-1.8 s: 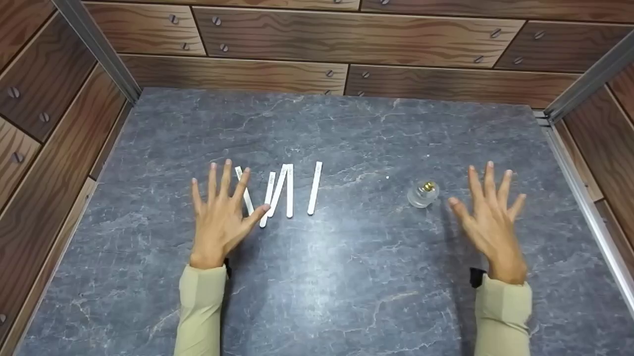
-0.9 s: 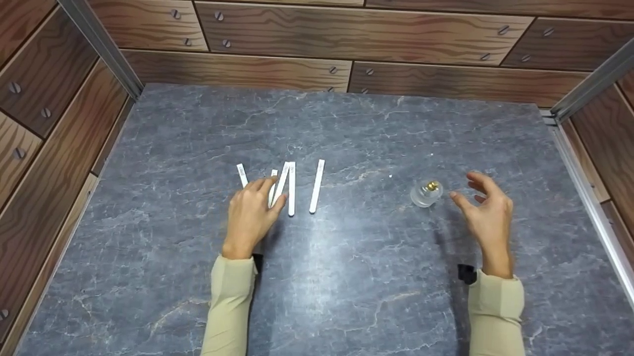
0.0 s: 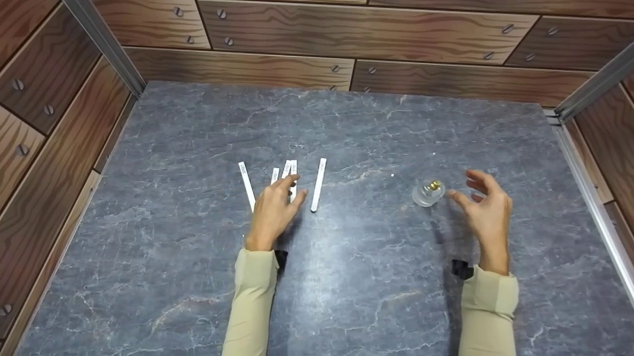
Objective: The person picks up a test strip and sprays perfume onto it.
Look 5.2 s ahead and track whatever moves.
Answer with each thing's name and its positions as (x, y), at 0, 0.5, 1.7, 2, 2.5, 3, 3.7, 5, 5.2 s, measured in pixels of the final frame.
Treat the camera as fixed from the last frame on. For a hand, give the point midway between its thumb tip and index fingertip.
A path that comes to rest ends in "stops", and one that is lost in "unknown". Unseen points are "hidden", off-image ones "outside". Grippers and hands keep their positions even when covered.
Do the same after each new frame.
left hand: (313, 188) (315, 189) (320, 193) (323, 197) (322, 198) (322, 198) (330, 198) stops
right hand: (462, 187) (458, 186) (456, 187) (455, 187) (451, 187) (451, 188) (448, 190) (439, 192) (438, 192)

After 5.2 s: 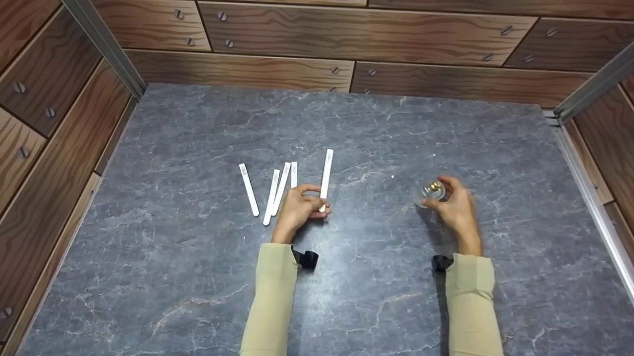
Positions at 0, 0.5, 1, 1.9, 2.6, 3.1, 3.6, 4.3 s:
white paper test strip: (326, 180) (329, 180) (330, 180) (336, 180) (339, 181) (344, 182) (346, 183) (349, 184)
left hand: (332, 201) (335, 201) (336, 201) (340, 200) (343, 202) (348, 202) stops
right hand: (438, 193) (435, 193) (437, 188) (442, 180) (434, 184) (429, 184) (429, 184) (424, 185)

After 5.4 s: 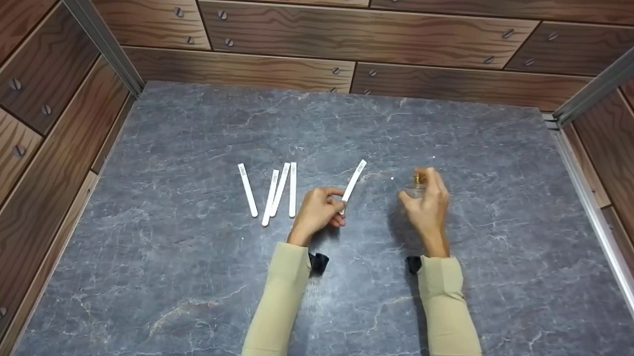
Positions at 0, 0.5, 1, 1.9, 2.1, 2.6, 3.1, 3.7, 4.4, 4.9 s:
white paper test strip: (352, 185) (353, 185) (353, 185) (352, 185) (352, 184) (353, 185) (352, 184) (362, 175) (372, 156) (369, 148)
left hand: (355, 204) (356, 204) (356, 204) (354, 204) (355, 203) (355, 204) (355, 203) (364, 194) (374, 176) (373, 167)

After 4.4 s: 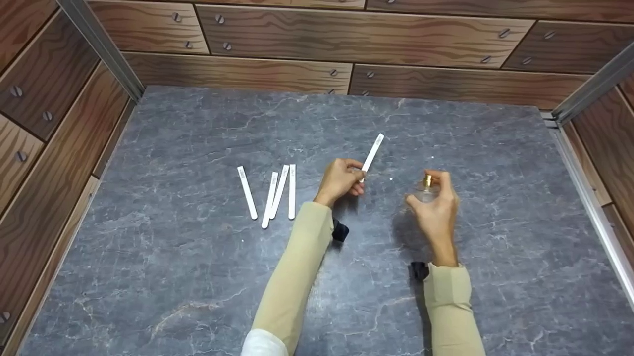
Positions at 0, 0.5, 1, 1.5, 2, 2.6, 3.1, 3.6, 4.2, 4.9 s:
left hand: (373, 177) (372, 168) (372, 168) (365, 166) (352, 172) (335, 181) (325, 190) (308, 195) (299, 198) (300, 197)

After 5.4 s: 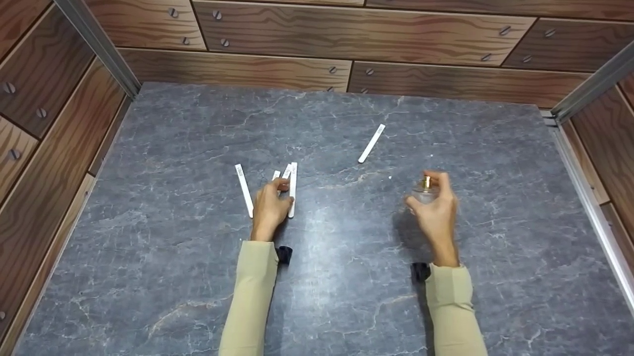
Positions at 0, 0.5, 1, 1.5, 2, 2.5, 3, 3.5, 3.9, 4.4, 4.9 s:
white paper test strip: (292, 190) (294, 191) (305, 189) (311, 190) (322, 183) (327, 184) (341, 185) (346, 185) (354, 187) stops
left hand: (300, 195) (300, 201) (298, 200) (302, 203) (316, 200) (331, 200) (346, 203) (352, 204) (357, 205) stops

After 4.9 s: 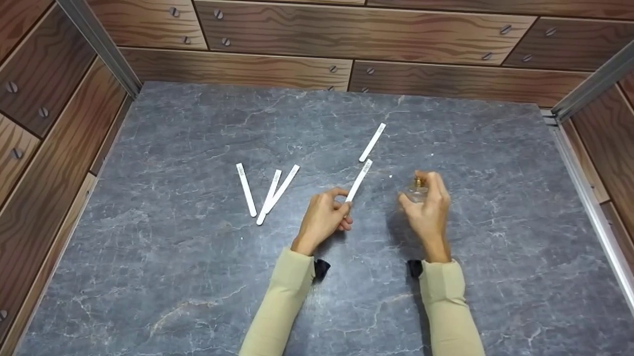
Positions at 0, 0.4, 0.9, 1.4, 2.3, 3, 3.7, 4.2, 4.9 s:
white paper test strip: (358, 184) (358, 184) (358, 184) (358, 184) (358, 183) (357, 182) (357, 169) (355, 157) (351, 142)
glass perfume bottle with gold nozzle: (417, 195) (419, 194) (427, 194) (423, 194) (424, 195) (426, 194) stops
left hand: (360, 204) (360, 205) (360, 205) (360, 205) (360, 204) (360, 202) (360, 189) (358, 175) (356, 166)

